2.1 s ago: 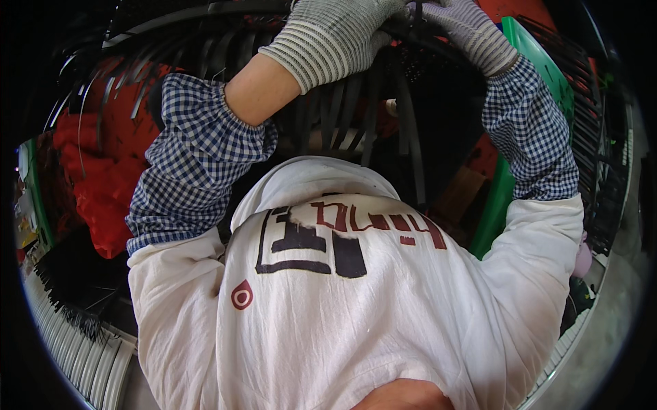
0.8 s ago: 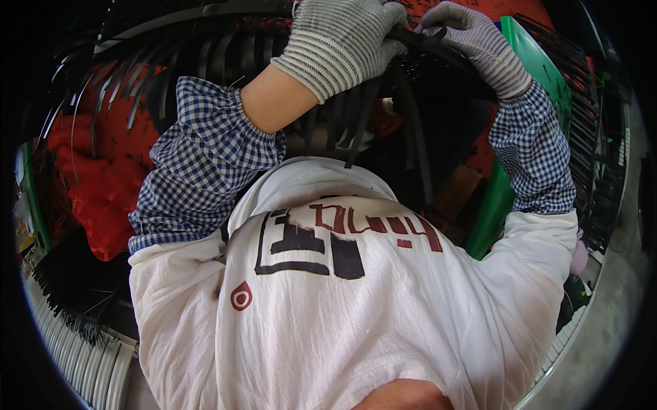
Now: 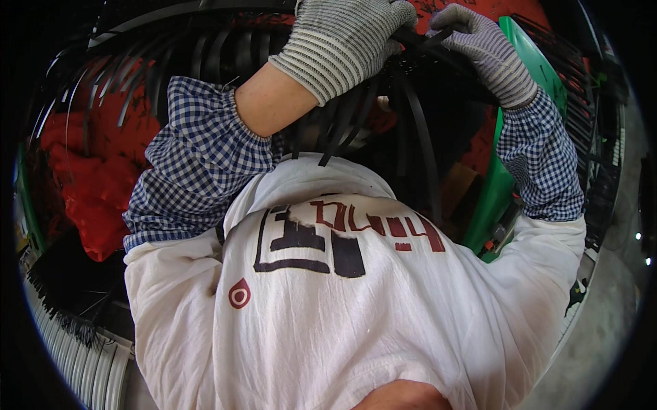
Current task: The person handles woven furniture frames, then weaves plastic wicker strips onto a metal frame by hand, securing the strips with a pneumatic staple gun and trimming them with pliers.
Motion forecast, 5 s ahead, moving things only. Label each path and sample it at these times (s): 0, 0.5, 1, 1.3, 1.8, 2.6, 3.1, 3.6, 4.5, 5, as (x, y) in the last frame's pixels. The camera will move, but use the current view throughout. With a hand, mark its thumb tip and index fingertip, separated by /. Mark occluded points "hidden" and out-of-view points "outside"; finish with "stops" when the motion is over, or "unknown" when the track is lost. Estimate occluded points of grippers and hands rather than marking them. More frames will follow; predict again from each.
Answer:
black woven wicker furniture frame: (287, 51) (279, 55) (276, 62) (272, 66) (273, 59) (272, 38) (261, 31) (261, 25) (258, 18) (263, 26)
left hand: (393, 44)/(399, 19) (390, 47)/(397, 21) (381, 51)/(390, 23) (377, 51)/(386, 23) (379, 46)/(390, 18) (384, 44)/(371, 32) (375, 32)/(366, 21) (376, 24)/(365, 15) (377, 20)/(366, 11) (382, 40)/(381, 26)
right hand: (435, 34)/(432, 27) (430, 32)/(430, 27) (427, 40)/(422, 36) (424, 45)/(416, 36) (423, 40)/(413, 32) (425, 18)/(418, 4) (418, 12)/(404, 0) (420, 4)/(424, 10) (420, 8)/(416, 9) (426, 27)/(419, 30)

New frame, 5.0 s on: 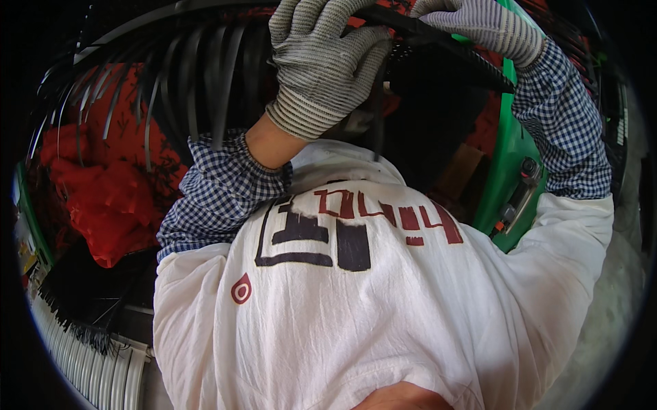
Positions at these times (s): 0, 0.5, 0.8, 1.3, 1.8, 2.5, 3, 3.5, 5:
black woven wicker furniture frame: (269, 46) (259, 40) (251, 40) (271, 23) (331, 6) (366, 42) (366, 59) (366, 64) (360, 57)
left hand: (386, 43)/(382, 29) (377, 11)/(365, 6) outside outside outside (455, 29)/(455, 17) (447, 40)/(447, 28) (444, 37)/(442, 25) (425, 47)/(433, 25)
right hand: (425, 24)/(420, 28) outside/(399, 0) (416, 11)/(415, 4) outside (428, 6)/outside (424, 65)/(422, 52) (422, 89)/(417, 76) (423, 91)/(421, 83) (485, 30)/(481, 28)

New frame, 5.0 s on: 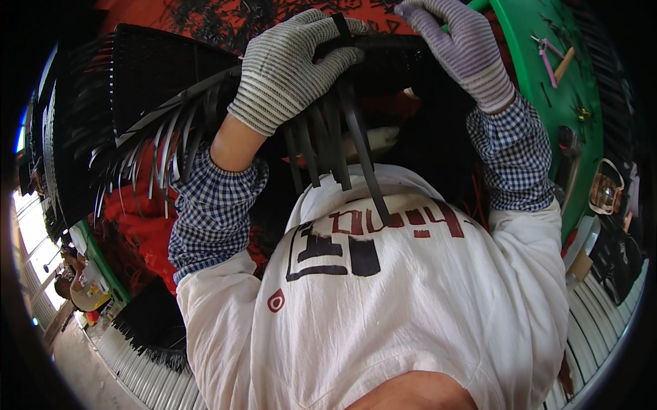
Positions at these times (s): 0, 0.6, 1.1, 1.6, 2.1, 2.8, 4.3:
black woven wicker furniture frame: (293, 87) (296, 81) (278, 92) (308, 84) (313, 86) (294, 100) (284, 97)
left hand: (356, 53)/(360, 27) (359, 59)/(355, 31) (346, 116)/(336, 86) (358, 89)/(344, 83) (361, 102)/(352, 74) (353, 130)/(359, 98) (361, 95)/(358, 63)
right hand: (409, 11)/(407, 10) (399, 31)/(409, 30) (405, 91)/(416, 76) (424, 131)/(428, 106) (427, 127)/(429, 101) (430, 116)/(429, 94) (422, 74)/(421, 60)

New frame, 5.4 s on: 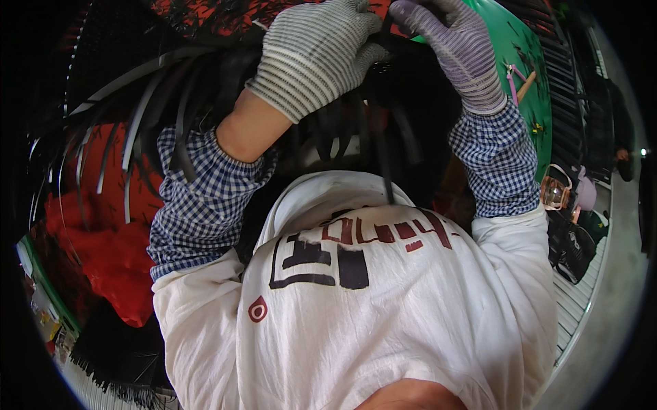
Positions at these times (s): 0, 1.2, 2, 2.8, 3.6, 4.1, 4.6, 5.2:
black woven wicker furniture frame: (257, 67) (287, 74) (292, 72) (301, 57) (296, 66) (292, 66) (284, 67) (286, 69)
left hand: (373, 52)/(363, 29) (376, 53)/(358, 22) (363, 34)/(363, 12) (335, 10)/(323, 5) (326, 15)/(326, 5) (329, 15)/(329, 7) (340, 16)/(332, 14) (334, 12)/(325, 12)
right hand: (394, 7)/(400, 6) (371, 3)/(368, 1) (411, 8)/(402, 7) (388, 33)/(396, 22) (365, 43)/(383, 30) (359, 46)/(380, 33) (363, 33)/(375, 38) (364, 54)/(371, 30)

